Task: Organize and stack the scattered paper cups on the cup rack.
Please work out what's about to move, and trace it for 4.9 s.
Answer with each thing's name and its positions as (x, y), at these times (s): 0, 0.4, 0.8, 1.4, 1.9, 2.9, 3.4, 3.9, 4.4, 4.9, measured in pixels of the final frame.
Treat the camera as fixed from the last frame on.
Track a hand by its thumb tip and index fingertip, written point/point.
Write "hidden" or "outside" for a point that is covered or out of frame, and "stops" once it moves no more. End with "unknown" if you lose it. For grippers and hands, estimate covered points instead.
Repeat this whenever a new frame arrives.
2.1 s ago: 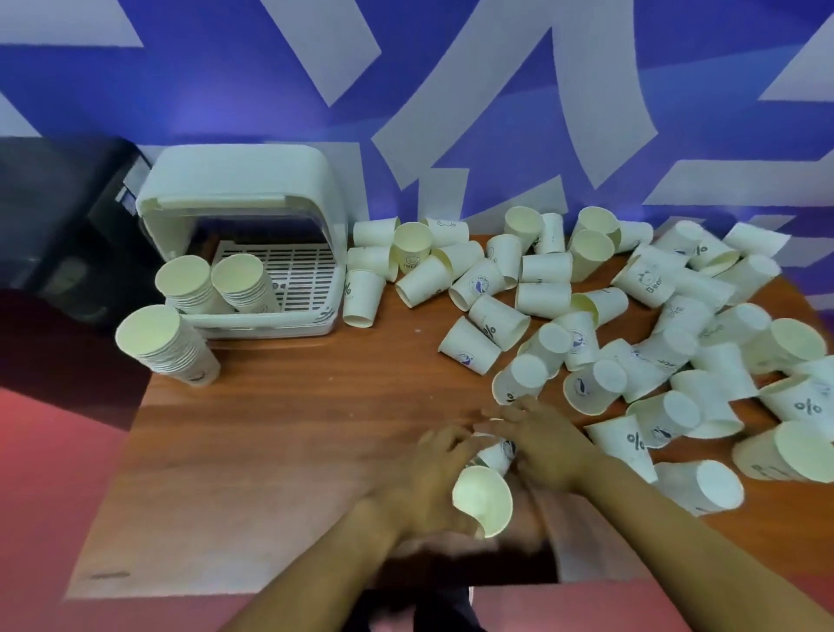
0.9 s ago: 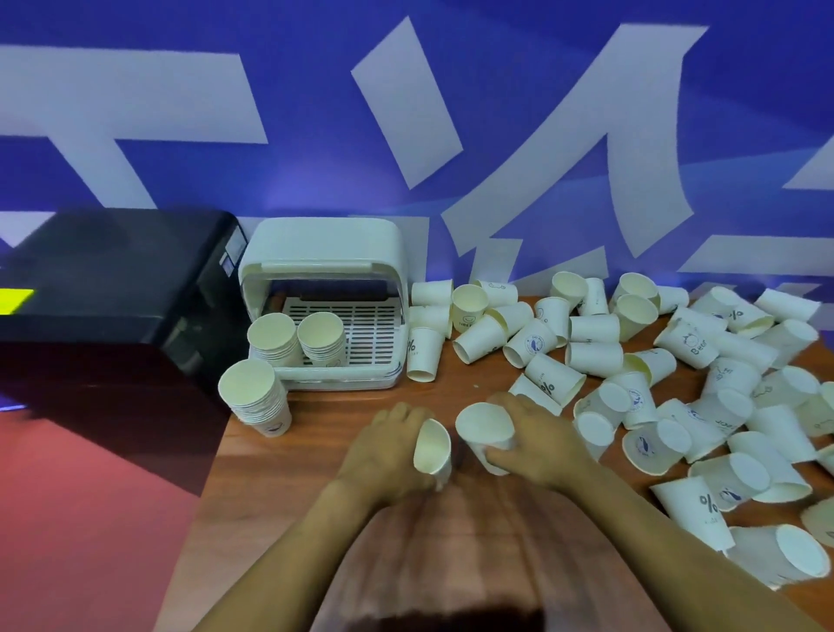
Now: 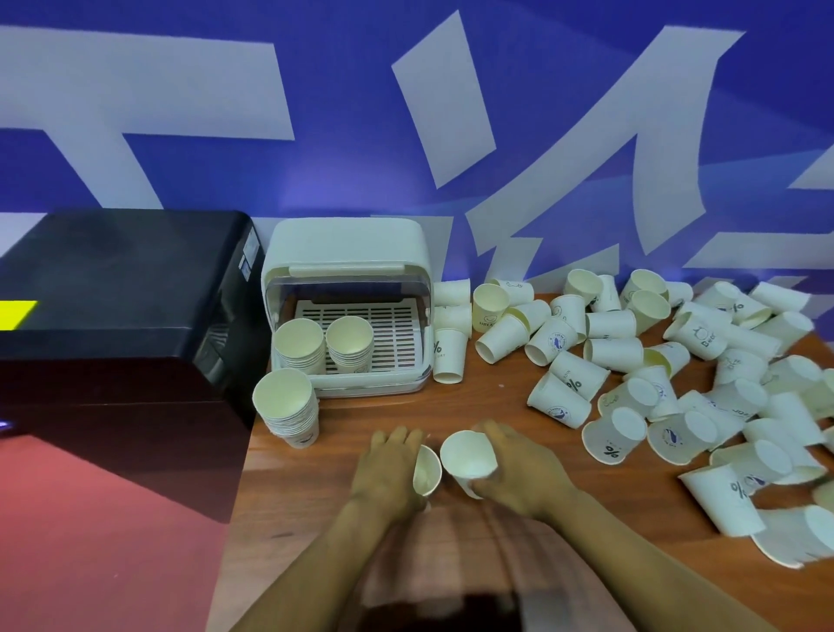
white paper cup: (426, 472) (394, 453) (372, 454) (362, 436) (313, 320) (309, 338) (292, 337) stops
white paper cup with blue logo: (469, 460) (440, 451) (418, 445) (392, 375) (365, 310) (346, 339) (350, 334) stops
white paper cup: (448, 356) (448, 356) (448, 356) (448, 356) (448, 356) (448, 356) (448, 356) (448, 356) (455, 340) (456, 355)
white paper cup: (502, 337) (502, 337) (502, 337) (502, 337) (502, 337) (502, 337) (502, 337) (502, 337) (497, 341) (492, 354)
left hand: (429, 504)/(422, 438) (393, 475)/(387, 422) (372, 473)/(367, 423) (369, 450)/(356, 406) (330, 331)/(305, 283) (315, 350)/(301, 306) (353, 343)/(353, 301) (453, 372)/(452, 332) (484, 352)/(467, 320) (477, 354)/(466, 334)
right hand: (462, 477)/(471, 428) (433, 468)/(447, 418) (408, 460)/(424, 412) (386, 389)/(395, 337) (357, 330)/(371, 278) (344, 365)/(357, 309) (392, 371)/(399, 318) (489, 387)/(494, 340) (530, 344)/(505, 318) (519, 337)/(494, 315)

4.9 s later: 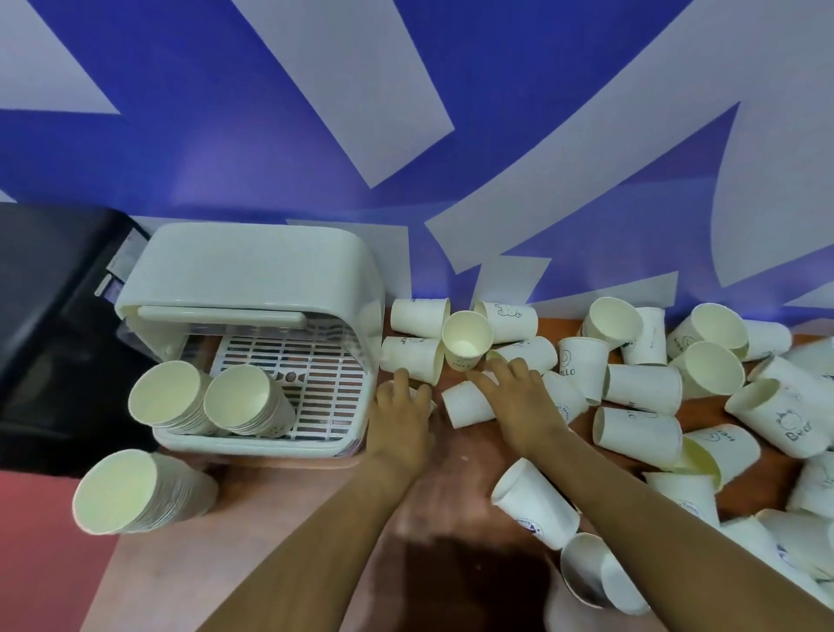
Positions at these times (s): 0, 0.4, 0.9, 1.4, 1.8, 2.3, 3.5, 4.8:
white paper cup: (420, 400) (433, 461) (408, 505) (310, 516) (201, 449) (168, 390) (176, 392) (162, 391)
white paper cup: (469, 403) (475, 416) (469, 442) (385, 472) (326, 478) (286, 441) (233, 398) (232, 400)
left hand: (432, 420)/(425, 387) (439, 463)/(423, 423) (411, 527)/(408, 458) (318, 555)/(309, 454) (211, 487)/(193, 387) (166, 427)/(142, 334) (174, 428)/(159, 348) (455, 569)/(473, 478)
right hand: (498, 399)/(469, 361) (506, 424)/(475, 380) (471, 486)/(472, 406) (370, 522)/(389, 426) (282, 516)/(308, 427) (239, 476)/(267, 384) (203, 436)/(245, 358) (555, 611)/(548, 533)

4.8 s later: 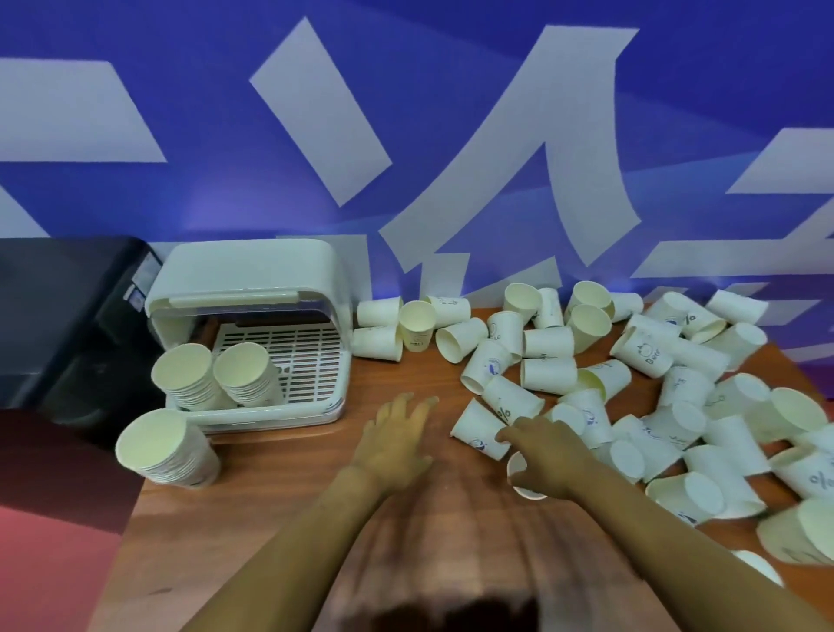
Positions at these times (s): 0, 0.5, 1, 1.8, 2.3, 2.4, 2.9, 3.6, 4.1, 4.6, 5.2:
white paper cup with blue logo: (481, 430) (492, 428) (487, 426) (408, 431) (331, 434) (321, 433) (216, 374) (163, 347) (170, 349) (189, 367) (188, 366)
white paper cup with percent sign: (525, 476) (534, 472) (532, 460) (480, 444) (393, 414) (379, 410) (283, 378) (229, 347) (233, 349) (240, 367) (245, 367)
left hand: (430, 457)/(435, 393) (455, 433)/(484, 387) (456, 425)/(472, 389) (401, 447)/(389, 395) (339, 441)/(333, 386) (330, 439)/(323, 382) (232, 383)/(221, 331) (176, 355)/(164, 309) (184, 355)/(172, 311) (204, 393)/(187, 335) (208, 392)/(188, 334)
right hand: (504, 474)/(494, 430) (544, 481)/(510, 442) (542, 465)/(518, 434) (484, 458)/(474, 407) (400, 442)/(394, 373) (382, 439)/(382, 369) (277, 408)/(288, 334) (225, 374)/(241, 311) (225, 375)/(245, 315) (236, 396)/(260, 337) (271, 417)/(290, 366)

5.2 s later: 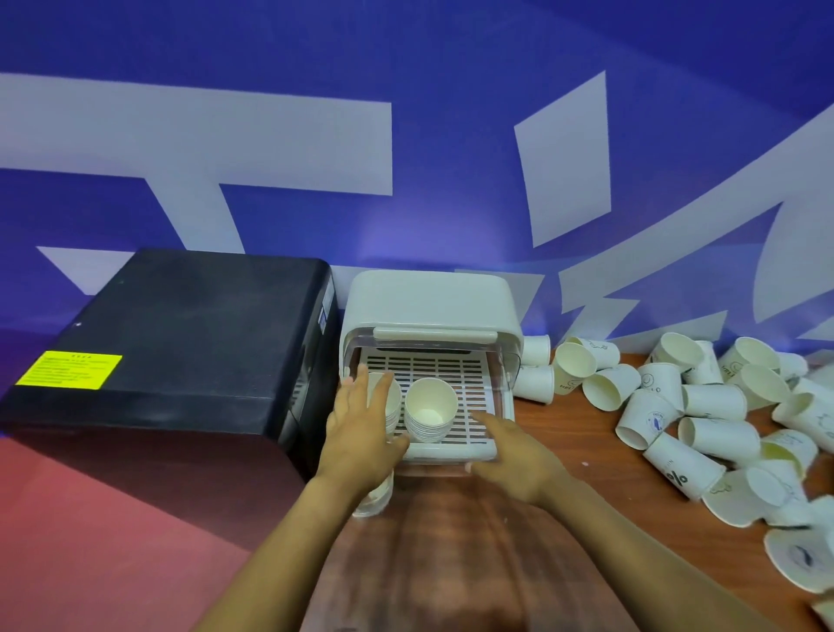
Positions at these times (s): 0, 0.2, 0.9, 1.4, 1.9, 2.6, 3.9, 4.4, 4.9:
white paper cup with blue logo: (646, 418) (646, 418) (646, 418) (654, 415) (649, 414) (612, 443) (385, 372) (379, 389) (378, 396)
white paper cup with percent sign: (684, 466) (684, 466) (684, 466) (683, 463) (674, 466) (665, 467) (470, 391) (436, 400) (430, 401)
left hand: (410, 430)/(389, 366) (463, 459)/(461, 400) (652, 495)/(640, 453) (678, 441)/(668, 396) (673, 423)/(655, 385) (645, 438)/(612, 399) (406, 393)/(376, 331) (395, 406)/(365, 351) (392, 421)/(357, 367)
right hand: (465, 461)/(471, 406) (496, 494)/(493, 453) (694, 506)/(686, 470) (706, 485)/(705, 442) (707, 517)/(713, 482) (704, 504)/(692, 465) (471, 415)/(466, 351) (429, 418)/(429, 364) (435, 440)/(434, 379)

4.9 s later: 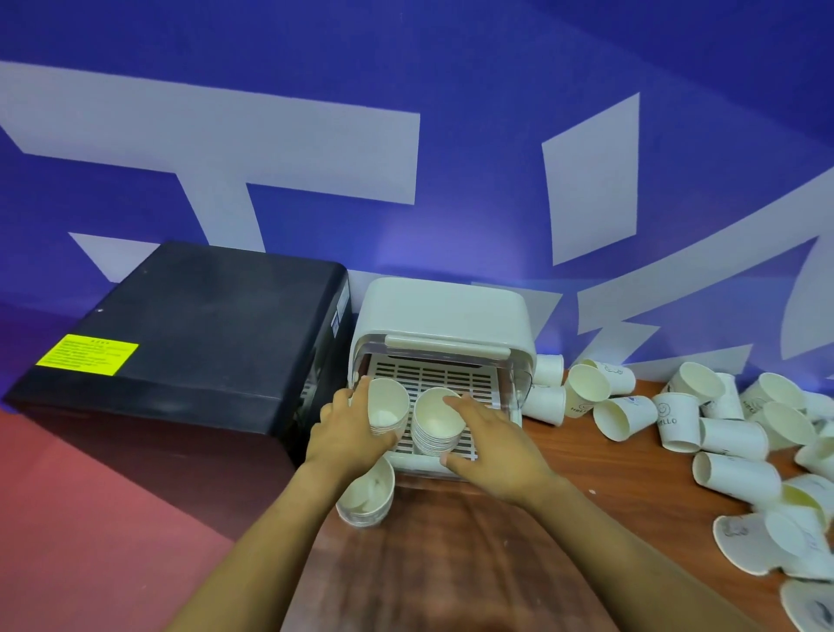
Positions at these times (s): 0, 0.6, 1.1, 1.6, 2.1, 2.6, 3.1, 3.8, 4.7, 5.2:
white paper cup: (585, 390) (585, 390) (585, 390) (587, 388) (577, 393) (590, 396) (588, 420) (459, 395) (390, 402) hidden
white paper cup: (624, 417) (624, 417) (624, 417) (618, 418) (602, 425) (614, 420) (627, 416) stops
left hand: (398, 430)/(367, 372) (436, 427)/(405, 364) (606, 443)/(594, 381) (613, 412)/(597, 366) (597, 394)/(574, 354) (609, 399)/(586, 364) (625, 441)/(594, 391) (477, 430)/(459, 368) (408, 427)/(402, 382) (401, 443)/(373, 387)
right hand: (440, 454)/(444, 391) (491, 471)/(484, 412) (618, 466)/(609, 411) (645, 422)/(640, 378) (607, 399)/(608, 366) (612, 408)/(613, 375) (618, 449)/(619, 397) (465, 437)/(472, 368) (444, 447)/(456, 383) (423, 449)/(450, 400)

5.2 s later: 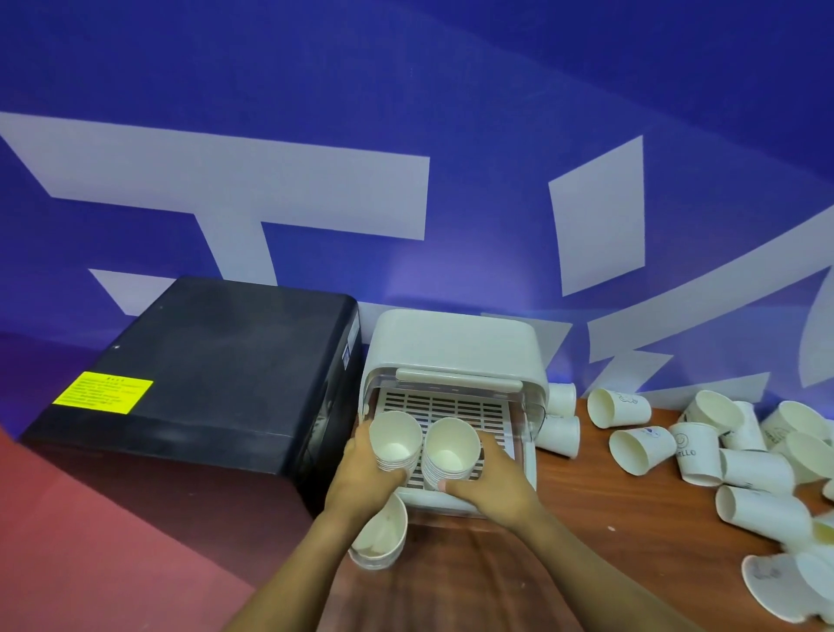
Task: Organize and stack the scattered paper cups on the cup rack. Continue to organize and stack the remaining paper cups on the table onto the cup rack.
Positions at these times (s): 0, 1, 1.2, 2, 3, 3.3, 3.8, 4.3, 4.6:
white paper cup: (641, 450) (641, 450) (641, 450) (641, 450) (632, 468) (648, 483) (576, 479) (470, 455) (452, 451)
white paper cup: (558, 434) (558, 434) (558, 434) (558, 434) (587, 467) (628, 484) (513, 466) (418, 443) (412, 444)
stack of white paper cups: (395, 447) (412, 399) stops
stack of white paper cups: (450, 453) (464, 410) stops
left hand: (413, 479)/(384, 421) (431, 394)/(412, 373) (432, 407)/(407, 378) (596, 493)/(588, 444) (585, 473)/(589, 437) (642, 508)/(622, 446) (529, 492)/(512, 425) (422, 465)/(414, 408) (414, 465)/(408, 412)
right hand: (436, 486)/(462, 433) (456, 408)/(463, 395) (458, 404)/(468, 396) (604, 481)/(604, 457) (638, 476)/(631, 437) (648, 495)/(657, 460) (580, 504)/(577, 448) (459, 475)/(475, 417) (438, 470)/(458, 418)

